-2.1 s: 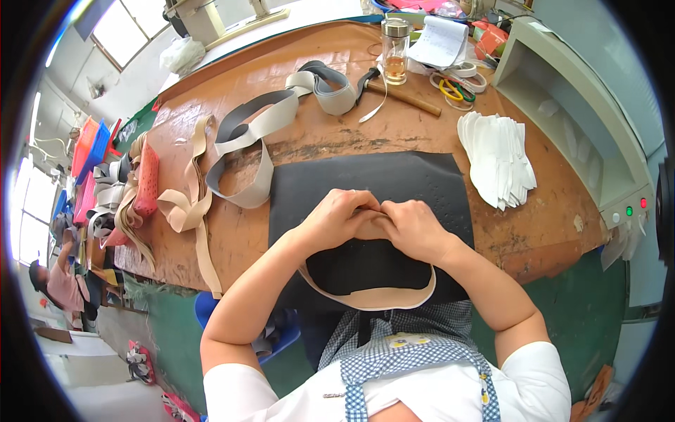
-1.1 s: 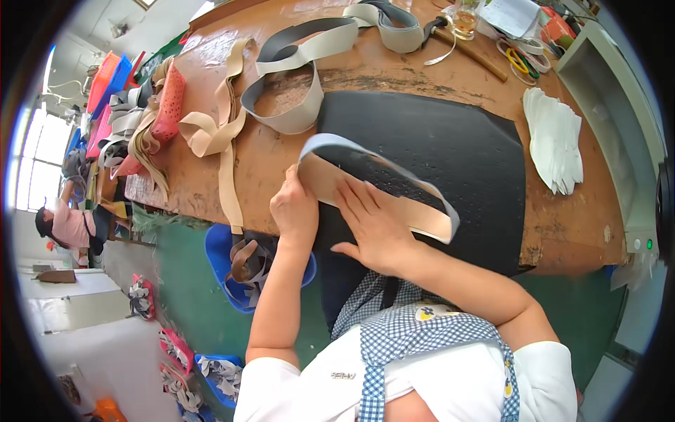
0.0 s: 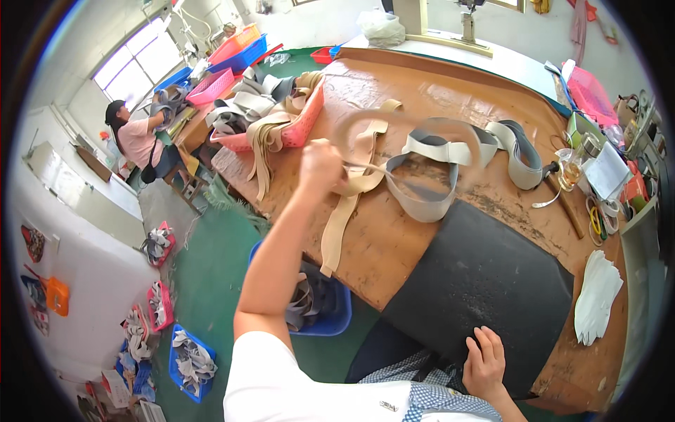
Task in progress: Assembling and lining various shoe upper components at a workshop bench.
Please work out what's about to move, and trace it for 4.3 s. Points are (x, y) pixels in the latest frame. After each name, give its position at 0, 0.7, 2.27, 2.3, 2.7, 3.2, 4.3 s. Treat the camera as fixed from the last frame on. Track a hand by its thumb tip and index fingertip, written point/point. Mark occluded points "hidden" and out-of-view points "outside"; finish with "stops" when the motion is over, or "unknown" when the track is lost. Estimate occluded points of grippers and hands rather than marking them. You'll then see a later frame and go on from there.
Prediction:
beige shoe upper loop with blue-grey lining: (406, 142) (253, 154) hidden hidden hidden hidden hidden
grey shoe upper loop: (448, 142) (448, 142) (513, 226) (512, 227) (517, 237) stops
left hand: (334, 157)/(335, 166) (238, 199)/(235, 198) (490, 190)/(498, 194) (480, 205)/(488, 211) (532, 295)/(546, 296) (566, 328)/(562, 321) (570, 313)/(566, 316)
right hand: (472, 357)/(470, 342) (477, 355)/(474, 339) (527, 291)/(522, 282) (528, 293)/(525, 283) (577, 335)/(587, 328) (573, 326)/(579, 321) (581, 320)/(582, 316)

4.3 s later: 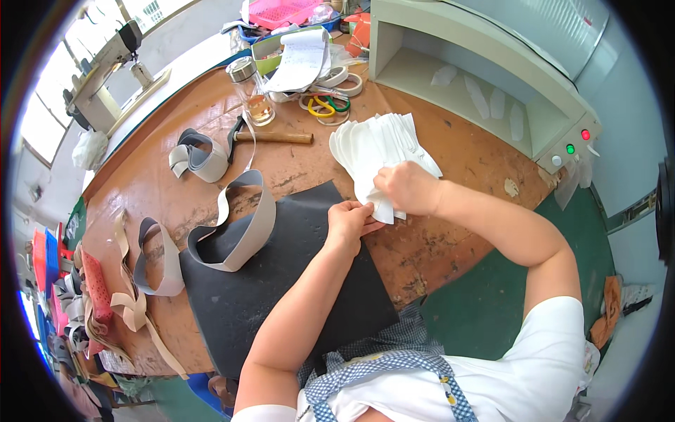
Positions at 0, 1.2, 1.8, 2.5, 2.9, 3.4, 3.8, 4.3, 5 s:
grey shoe upper loop: (234, 225) (234, 225) (234, 225) (234, 225) (234, 225) (234, 225) (234, 225) (241, 241) (239, 258)
white lining piece: hidden outside (414, 40) (393, 55) stops
white lining piece: (444, 76) (444, 76) hidden hidden (399, 72) (264, 305) (303, 295) (310, 272) (288, 268)
left hand: (370, 201)/(372, 205) (377, 209)/(377, 213) (332, 204)/(330, 211) (353, 195)/(349, 200) (338, 197)/(335, 203) (249, 297)/(248, 294) (260, 332)/(255, 322) (250, 269)/(247, 263) (259, 290)/(270, 280)
right hand: (387, 193)/(387, 188) outside (417, 45)/(418, 46) (468, 78)/(468, 78) (435, 47)/(427, 41) (295, 301)/(295, 307) (297, 286)/(279, 278) (293, 291)/(292, 269) (275, 283)/(272, 261)

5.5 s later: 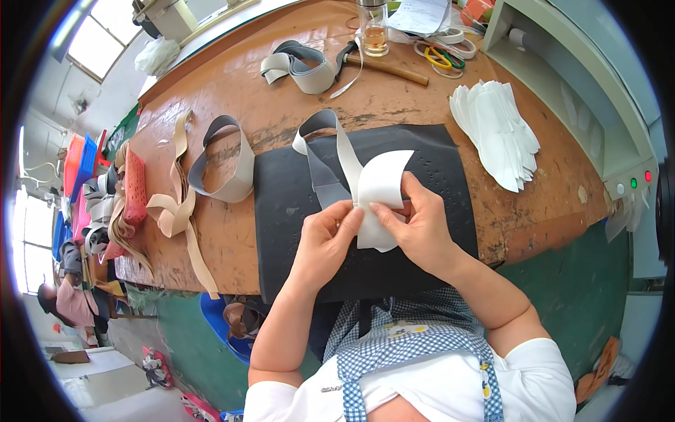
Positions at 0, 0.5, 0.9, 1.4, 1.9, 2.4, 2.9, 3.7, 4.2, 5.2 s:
grey shoe upper loop: (335, 169) (333, 168) (330, 169) (329, 176) (331, 179) (328, 192) (356, 189) (347, 157) (380, 214) (350, 174)
white lining piece: (381, 198) (360, 197) (357, 201) (351, 211) (349, 217) (318, 240) (346, 227) (348, 205) (360, 204) (298, 162)
left hand: (361, 213)/(367, 206) (347, 220)/(348, 212) (344, 225)/(345, 214) (351, 232)/(349, 216) (349, 241)/(341, 208) (309, 247)/(318, 225) (318, 212)/(329, 191) (331, 206)/(322, 206) (366, 209)/(352, 186) (317, 181)/(295, 148)
right hand: (376, 205)/(378, 184) (370, 197)/(371, 183) (366, 199)/(368, 185) (360, 196)/(366, 173) (370, 172)/(369, 172) (390, 179)/(406, 139) (354, 232)/(344, 223) (354, 144)/(347, 147) (369, 230)/(360, 210) (343, 200)/(323, 182)

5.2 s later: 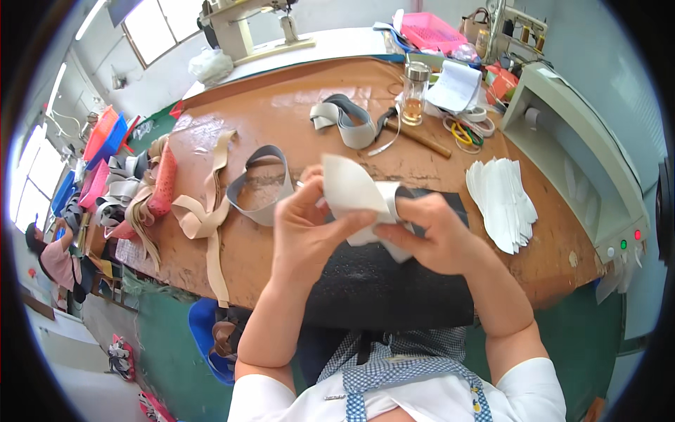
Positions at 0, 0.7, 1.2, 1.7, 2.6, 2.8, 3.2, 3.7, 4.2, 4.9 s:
grey shoe upper loop: (388, 216) (376, 237) (372, 242) (363, 232) (360, 219) (371, 220) (391, 298) (365, 268) (375, 209) (354, 213)
white lining piece: (356, 198) (375, 275) (377, 273) (370, 251) (348, 235) (356, 233) (378, 266) (303, 263) hidden hidden
beige and pink shoe upper strip: (200, 216) (200, 216) (200, 216) (200, 216) (200, 216) (200, 216) (200, 216) (200, 216) (200, 216) (190, 202)
left hand: (370, 215)/(357, 187) (380, 280)/(378, 271) (379, 271)/(375, 260) (341, 229)/(361, 231) (359, 257)/(356, 243) (361, 262)/(357, 243) (346, 318)/(358, 271) (277, 241)/(288, 222) (337, 276)/(318, 226) (159, 176)/(169, 160)
right hand: (382, 234)/(371, 218) (379, 299)/(371, 284) (382, 293)/(375, 280) (392, 248)/(401, 269) (370, 233)/(373, 251) (377, 238)/(376, 253) (469, 204)/(435, 197) (446, 297)/(427, 281) (408, 159)/(401, 165) (313, 316)/(294, 315)

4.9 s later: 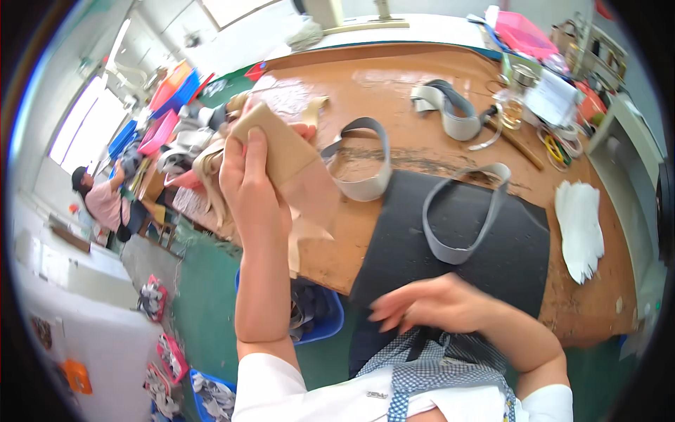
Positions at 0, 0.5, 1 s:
beige and pink shoe upper strip: (290, 164) (420, 240) (510, 252)
left hand: (258, 128)/(272, 113) (352, 222)/(364, 204) (516, 214)/(521, 198)
right hand: (405, 311)/(379, 304) (474, 252)/(455, 241) (522, 309)/(490, 300)

